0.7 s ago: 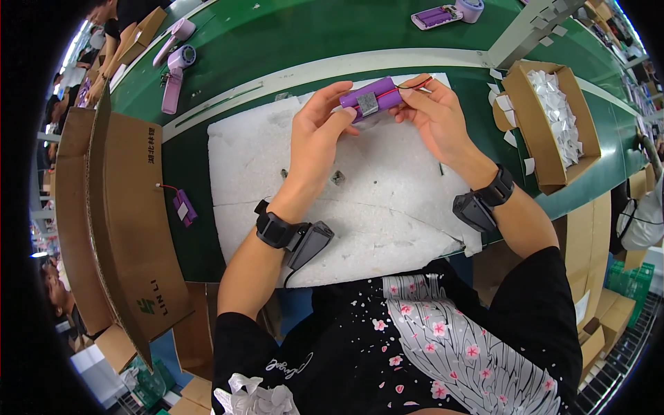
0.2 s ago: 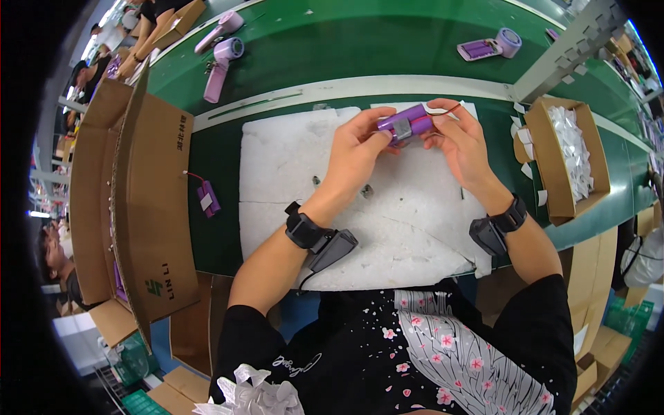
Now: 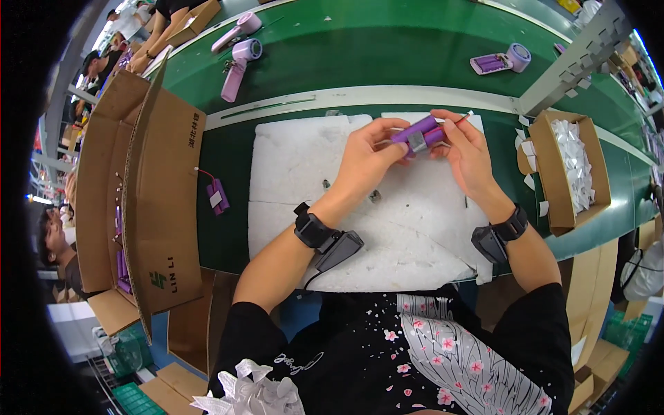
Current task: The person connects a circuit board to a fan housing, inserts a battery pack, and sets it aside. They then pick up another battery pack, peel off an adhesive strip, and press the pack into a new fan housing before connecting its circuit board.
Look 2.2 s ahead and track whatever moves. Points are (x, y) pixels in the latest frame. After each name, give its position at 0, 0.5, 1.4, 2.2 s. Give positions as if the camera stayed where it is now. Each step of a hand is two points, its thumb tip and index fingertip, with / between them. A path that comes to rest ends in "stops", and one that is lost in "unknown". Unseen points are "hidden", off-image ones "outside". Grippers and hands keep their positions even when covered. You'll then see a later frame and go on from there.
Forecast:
purple battery pack with wires: (418, 137) (428, 150) hidden (443, 187)
pink fan housing with purple head: (238, 70) (247, 67) (433, 149) (428, 160)
small green circuit board: (226, 66) (271, 80) (419, 149) (404, 167)
left hand: (405, 144)/(410, 124) (242, 68)/(225, 68) (409, 164)/(408, 156) (387, 187)/(401, 178)
right hand: (451, 122)/(434, 116) (447, 117)/(431, 123) (428, 137)/(438, 126) (425, 181)/(421, 168)

